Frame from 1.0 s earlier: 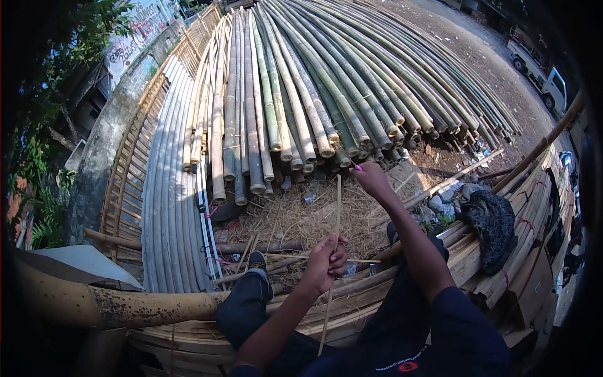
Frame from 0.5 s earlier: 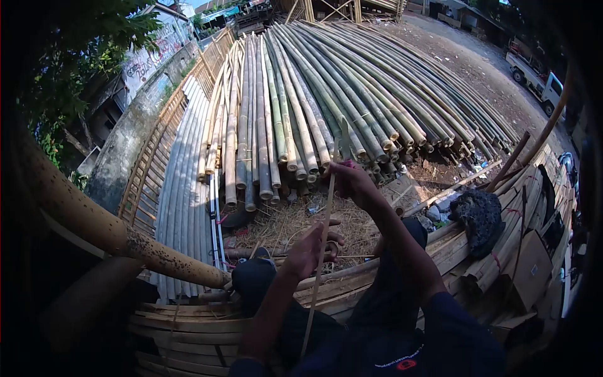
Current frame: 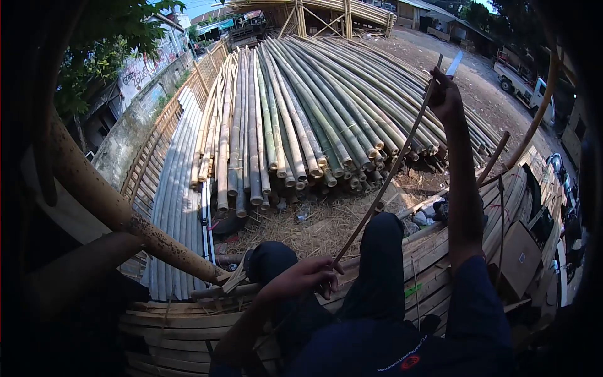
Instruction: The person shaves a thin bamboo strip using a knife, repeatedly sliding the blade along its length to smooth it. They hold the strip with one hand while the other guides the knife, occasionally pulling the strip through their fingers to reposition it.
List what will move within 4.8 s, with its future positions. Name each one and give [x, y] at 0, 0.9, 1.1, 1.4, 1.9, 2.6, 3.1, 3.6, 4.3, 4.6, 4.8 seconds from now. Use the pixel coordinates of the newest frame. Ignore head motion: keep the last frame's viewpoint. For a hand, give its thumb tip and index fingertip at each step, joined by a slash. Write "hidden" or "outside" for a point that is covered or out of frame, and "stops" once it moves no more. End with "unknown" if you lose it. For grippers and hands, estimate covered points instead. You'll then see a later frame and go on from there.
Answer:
thin bamboo strip: [363, 224] [337, 226] [339, 219] [326, 187] [315, 169] [304, 148] [295, 158] [323, 154] [293, 154] [295, 151] [296, 150]
knife with pink handle: [450, 73] [349, 220] [350, 217] [341, 221] [323, 198] [307, 191] [303, 204] [330, 152] [303, 187] [304, 190] [304, 197]
left hand: [334, 271]/[342, 271] [337, 247]/[357, 255] [333, 255]/[350, 258] [328, 246]/[340, 245] [316, 230]/[324, 231] [301, 193]/[305, 198] [302, 199]/[306, 205] [315, 200]/[318, 206] [295, 192]/[297, 198] stops
right hand: [437, 66]/[435, 71] [336, 227]/[335, 222] [335, 228]/[339, 223] [327, 230]/[336, 223] [316, 209]/[315, 208] [307, 194]/[311, 194] [306, 199]/[311, 200] [323, 152]/[320, 163] [301, 190]/[309, 191] [301, 192]/[309, 193] [304, 197]/[310, 199]

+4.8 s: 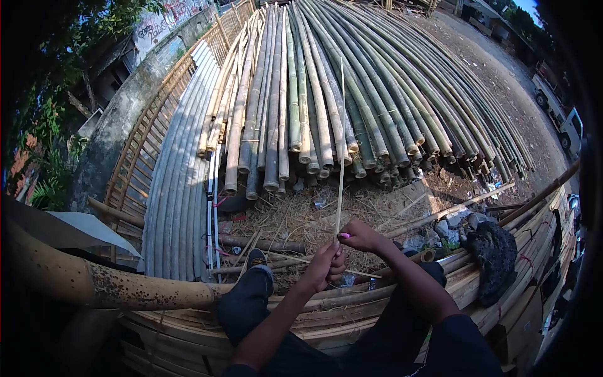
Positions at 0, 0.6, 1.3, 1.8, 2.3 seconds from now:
thin bamboo strip: [342, 170] [381, 172] [342, 164] [371, 170] [339, 167]
knife with pink handle: [340, 236] [396, 185] [337, 236] [389, 175] [340, 233]
left hand: [337, 240]/[337, 251] [352, 253]/[350, 267] [339, 247]/[338, 259] [355, 256]/[352, 271] [335, 241]/[334, 255]
right hand: [340, 237]/[347, 237] [389, 184]/[394, 193] [345, 227]/[352, 227] [385, 173]/[378, 183] [338, 234]/[347, 234]

